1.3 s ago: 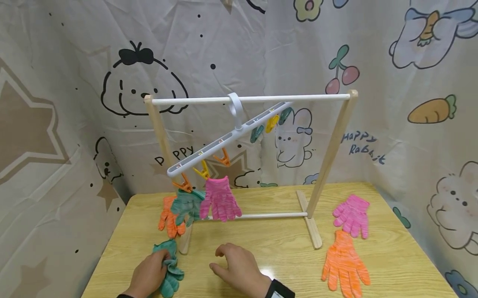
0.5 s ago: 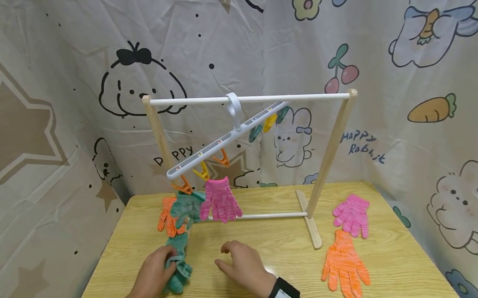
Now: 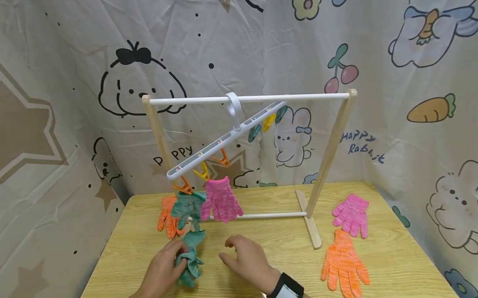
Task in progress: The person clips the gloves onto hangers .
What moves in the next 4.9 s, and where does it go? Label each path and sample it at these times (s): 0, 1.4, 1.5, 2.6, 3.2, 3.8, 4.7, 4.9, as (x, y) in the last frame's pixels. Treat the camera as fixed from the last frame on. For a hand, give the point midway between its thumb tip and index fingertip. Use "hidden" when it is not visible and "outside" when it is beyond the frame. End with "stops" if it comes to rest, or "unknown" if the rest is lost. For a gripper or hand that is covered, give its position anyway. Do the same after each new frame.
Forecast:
green knit glove: (191, 258) (217, 259) (219, 258) (225, 223) (228, 213) (235, 200) (240, 205) (241, 205)
left hand: (186, 252) (209, 256) (210, 254) (215, 225) (219, 216) (224, 203) (229, 204) (231, 204)
right hand: (219, 247) (231, 232) (233, 229) (241, 202) (245, 190) (245, 174) (221, 158) (217, 159)

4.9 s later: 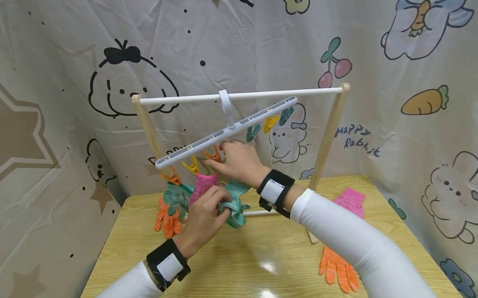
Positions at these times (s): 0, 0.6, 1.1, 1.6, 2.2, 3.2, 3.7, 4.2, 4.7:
green knit glove: (236, 204) (236, 205) (234, 203) (225, 195) (222, 192) (216, 190) (212, 190) (211, 187) (215, 186)
left hand: (226, 203) (227, 205) (223, 204) (215, 202) (211, 199) (205, 197) (199, 197) (197, 192) (203, 190)

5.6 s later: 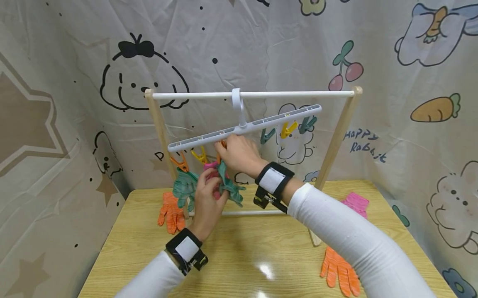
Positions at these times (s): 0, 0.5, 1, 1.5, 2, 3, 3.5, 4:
green knit glove: (229, 185) (231, 185) (232, 185) (233, 185) (235, 187) (235, 185) (231, 171) (233, 173)
left hand: (222, 184) (223, 183) (224, 182) (224, 183) (226, 187) (226, 184) (228, 187) (228, 193)
right hand: (218, 150) (217, 152) (216, 151) (217, 153) (217, 153) (226, 167) (230, 180) (235, 186)

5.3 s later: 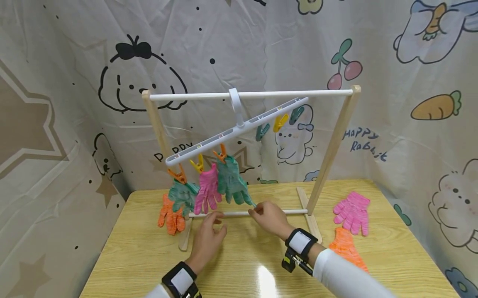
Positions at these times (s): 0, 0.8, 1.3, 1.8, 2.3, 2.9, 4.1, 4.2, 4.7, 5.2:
orange knit glove: (347, 250) (347, 250) (347, 250) (347, 250) (347, 250) (347, 250) (345, 264) (348, 264) (349, 262) (349, 259)
left hand: (221, 217) (220, 231) (223, 239) (232, 242) (242, 246) (253, 247) (258, 255) stops
right hand: (245, 211) (250, 227) (260, 235) (276, 241) (289, 241) (308, 237) (336, 245) stops

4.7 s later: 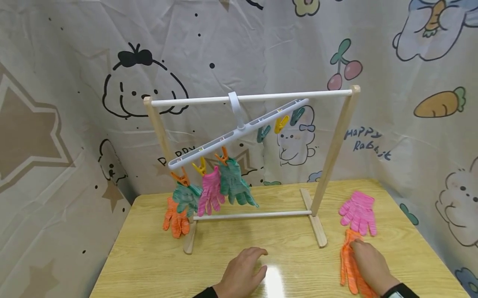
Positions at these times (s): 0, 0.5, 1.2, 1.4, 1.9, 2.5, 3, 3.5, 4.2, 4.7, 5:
orange knit glove: (349, 262) (349, 258) (346, 263) (343, 266) (334, 269) (323, 270) (311, 270) (303, 263) (297, 246) (293, 233) (290, 226)
left hand: (262, 255) (260, 256) (260, 258) (260, 259) (260, 259) (260, 257) (257, 242) (258, 229) (264, 216) (267, 202) (270, 192)
right hand: (345, 247) (344, 247) (338, 254) (334, 257) (326, 260) (320, 265) (307, 265) (294, 253) (290, 235) (286, 220) (284, 215)

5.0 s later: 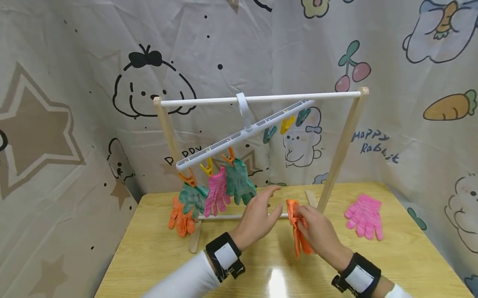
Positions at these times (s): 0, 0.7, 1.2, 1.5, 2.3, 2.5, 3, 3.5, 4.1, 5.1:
orange knit glove: (297, 227) (295, 212) (295, 209) (296, 208) (295, 208) (295, 207) (294, 209) (294, 208) (292, 204) (287, 195)
left hand: (276, 193) (267, 163) (265, 149) (263, 146) (267, 136) (270, 137) (277, 142) (280, 147) (279, 148) (276, 151)
right hand: (289, 216) (288, 203) (288, 201) (289, 200) (288, 200) (288, 199) (287, 200) (286, 199) (284, 196) (280, 187)

